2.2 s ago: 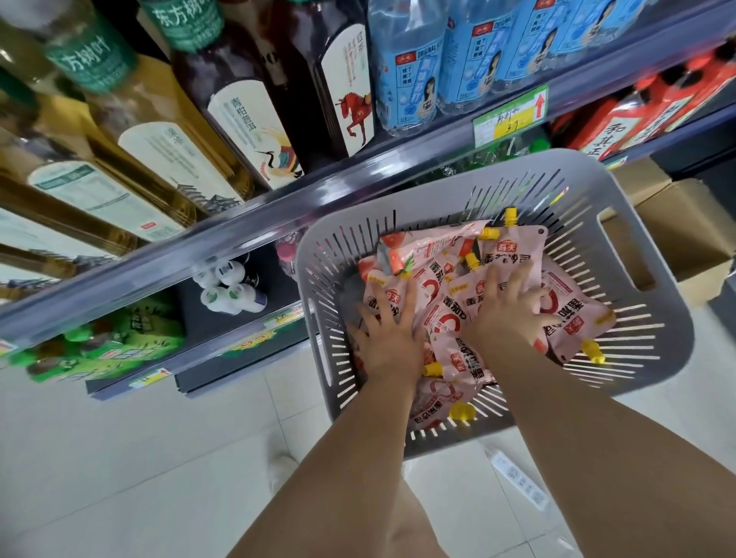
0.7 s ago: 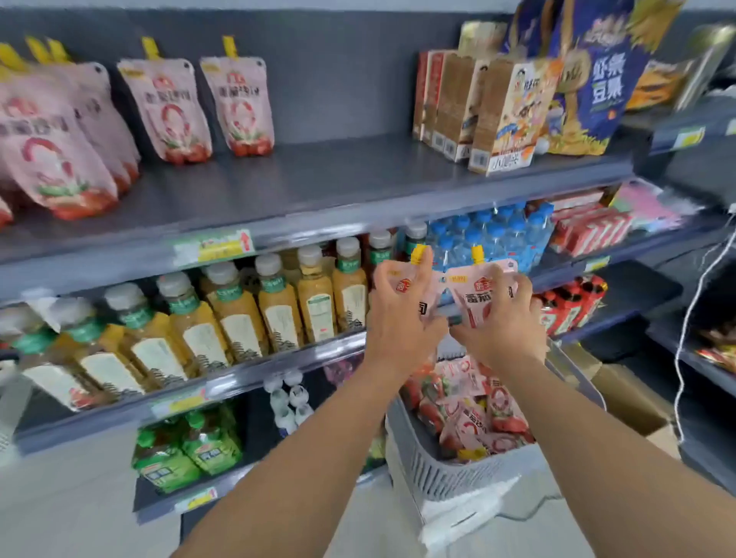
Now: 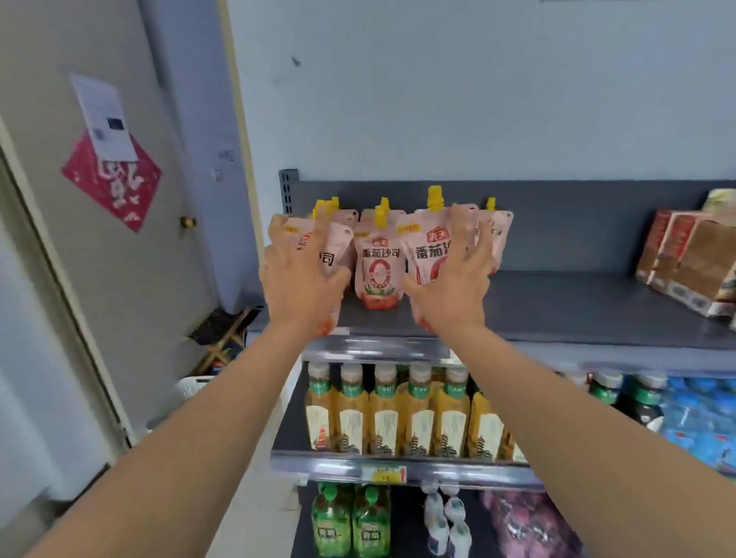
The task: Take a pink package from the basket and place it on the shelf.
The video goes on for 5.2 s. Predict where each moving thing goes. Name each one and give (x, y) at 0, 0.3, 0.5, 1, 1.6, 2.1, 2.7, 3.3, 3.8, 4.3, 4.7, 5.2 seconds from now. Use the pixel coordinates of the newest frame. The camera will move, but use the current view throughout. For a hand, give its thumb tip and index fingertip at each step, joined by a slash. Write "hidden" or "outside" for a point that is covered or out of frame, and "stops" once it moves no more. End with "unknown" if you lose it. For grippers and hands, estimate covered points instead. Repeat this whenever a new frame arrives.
pink ketchup pouch with yellow cap: (437, 265) (393, 263) (390, 275) (384, 275) (386, 278) (387, 282) (387, 280) (387, 280) (381, 281) stops
left hand: (341, 263)/(323, 207) (331, 258)/(310, 210) (333, 266)/(311, 224) (346, 284)/(310, 235) (345, 303)/(308, 240) (343, 290)/(306, 255) (348, 285)/(319, 268) (346, 285)/(282, 245) (426, 324)/(395, 249) (726, 531)/(675, 421) outside/(729, 507) outside/(708, 538)
right hand: (403, 267)/(462, 205) (367, 262)/(419, 212) (358, 275)/(408, 221) (343, 286)/(390, 232) (345, 286)/(394, 232) (346, 266)/(408, 243) (346, 266)/(407, 243) (351, 274)/(419, 238) (449, 308)/(506, 258) outside outside outside

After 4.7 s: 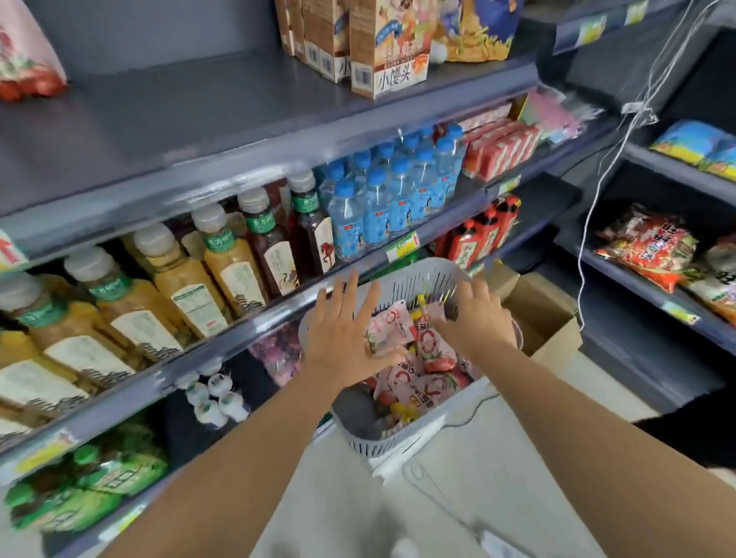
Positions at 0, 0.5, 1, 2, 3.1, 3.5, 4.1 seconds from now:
pink ketchup pouch with yellow cap: (389, 328) (389, 328) (388, 332) (379, 345) (380, 352) (389, 336) (318, 267)
pink ketchup pouch with yellow cap: (434, 339) (434, 339) (434, 339) (425, 361) (438, 355) (442, 330) (391, 199)
left hand: (406, 349)/(373, 282) (401, 352)/(385, 299) (379, 347)/(388, 317) (392, 354)/(390, 319) (400, 374)/(400, 329) (395, 361)/(404, 306) (345, 291)/(309, 200)
right hand: (432, 311)/(460, 272) (428, 329)/(451, 312) (456, 329)/(453, 328) (426, 347)/(453, 331) (413, 370)/(424, 329) (416, 331)/(447, 308) (377, 243)/(402, 166)

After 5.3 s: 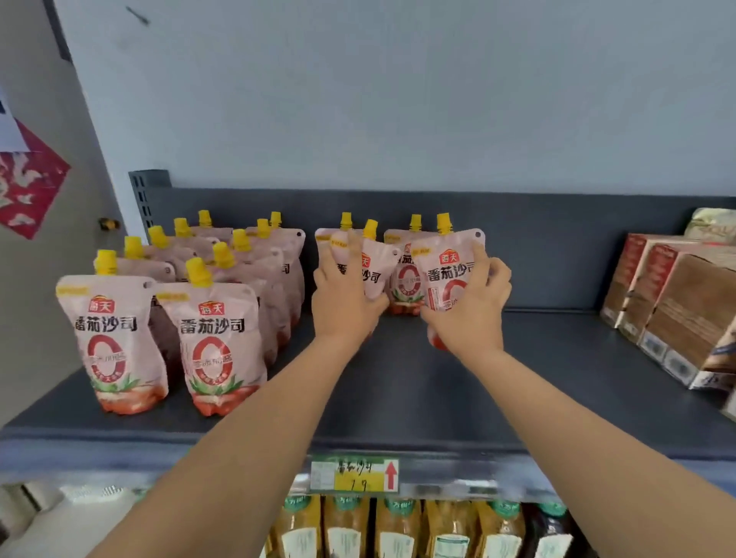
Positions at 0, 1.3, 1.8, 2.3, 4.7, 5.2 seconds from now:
pink ketchup pouch with yellow cap: (362, 280) (342, 286) (329, 320) hidden hidden hidden
pink ketchup pouch with yellow cap: (450, 282) (416, 288) (416, 288) hidden hidden hidden
left hand: (384, 288)/(350, 227) (390, 303)/(340, 250) outside/(699, 463) outside outside outside
right hand: (425, 303)/(476, 241) (431, 319)/(474, 271) outside outside unknown

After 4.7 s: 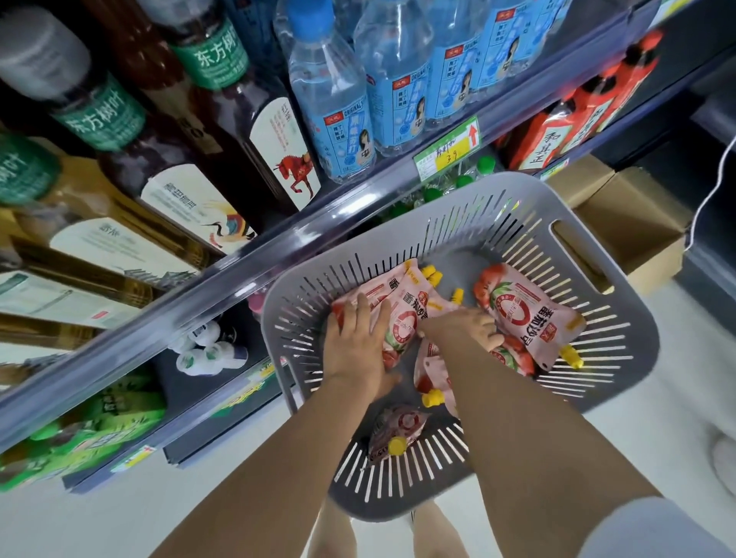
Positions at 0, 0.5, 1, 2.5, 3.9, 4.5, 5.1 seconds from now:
pink ketchup pouch with yellow cap: (382, 313) (381, 302) (381, 304) (388, 306) (410, 298) outside hidden
pink ketchup pouch with yellow cap: hidden hidden (461, 284) (491, 331) (510, 314) (580, 264) hidden
left hand: (407, 364)/(385, 289) (406, 354)/(398, 286) (430, 347)/(407, 266) (418, 351)/(419, 272) (433, 354)/(413, 259) unknown

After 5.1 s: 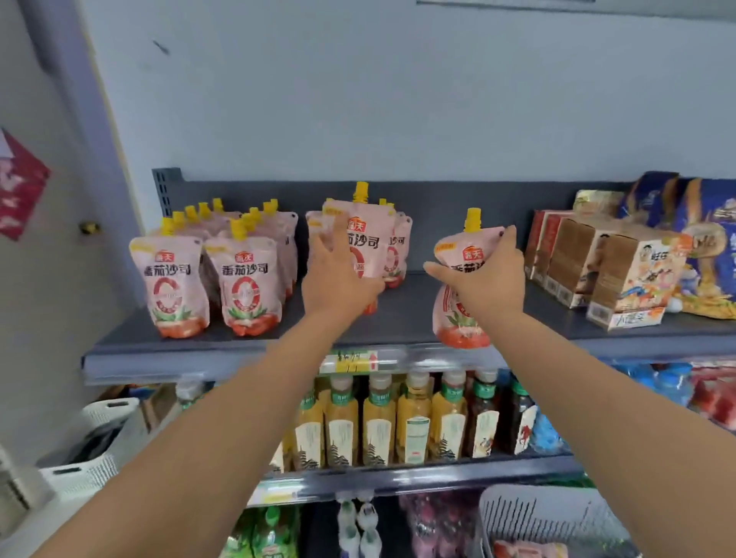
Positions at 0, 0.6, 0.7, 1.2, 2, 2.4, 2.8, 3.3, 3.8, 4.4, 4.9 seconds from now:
pink ketchup pouch with yellow cap: (358, 250) (328, 261) (327, 261) (323, 264) (324, 255) stops
pink ketchup pouch with yellow cap: (468, 288) (402, 254) (397, 256) (389, 258) (396, 256) stops
pink ketchup pouch with yellow cap: (529, 550) (529, 550) (529, 550) (529, 550) (529, 550) (529, 550) (529, 550) outside outside outside outside
left hand: (381, 278)/(342, 213) (356, 272)/(318, 227) (357, 275)/(318, 226) (357, 291)/(308, 231) (481, 354)/(456, 283) outside/(639, 460) outside/(602, 530) outside/(563, 555) outside/(557, 553) outside/(546, 549) outside/(531, 550)
right hand: (425, 261)/(511, 223) (372, 240)/(430, 209) (369, 240)/(423, 210) (361, 238)/(409, 215) (531, 338)/(573, 296) (671, 517)/(722, 484) outside outside outside outside outside

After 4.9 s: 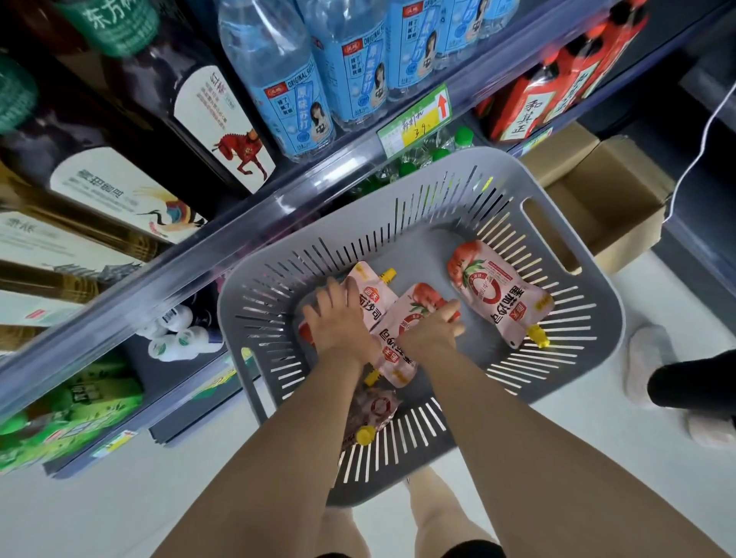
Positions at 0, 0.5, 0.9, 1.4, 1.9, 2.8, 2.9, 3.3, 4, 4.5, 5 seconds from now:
pink ketchup pouch with yellow cap: (351, 306) (345, 308) (343, 312) (345, 313) (368, 306) hidden hidden hidden hidden hidden hidden
pink ketchup pouch with yellow cap: (408, 331) (406, 325) (417, 327) (432, 321) (469, 245) hidden hidden hidden hidden hidden hidden
left hand: (376, 333)/(349, 272) (370, 336)/(358, 273) (369, 334)/(343, 275) (369, 348)/(354, 272) (406, 319)/(366, 267) unknown
right hand: (408, 342)/(457, 303) (435, 322)/(383, 291) (437, 320)/(430, 286) (433, 359)/(416, 293) (424, 241)/(495, 194) unknown

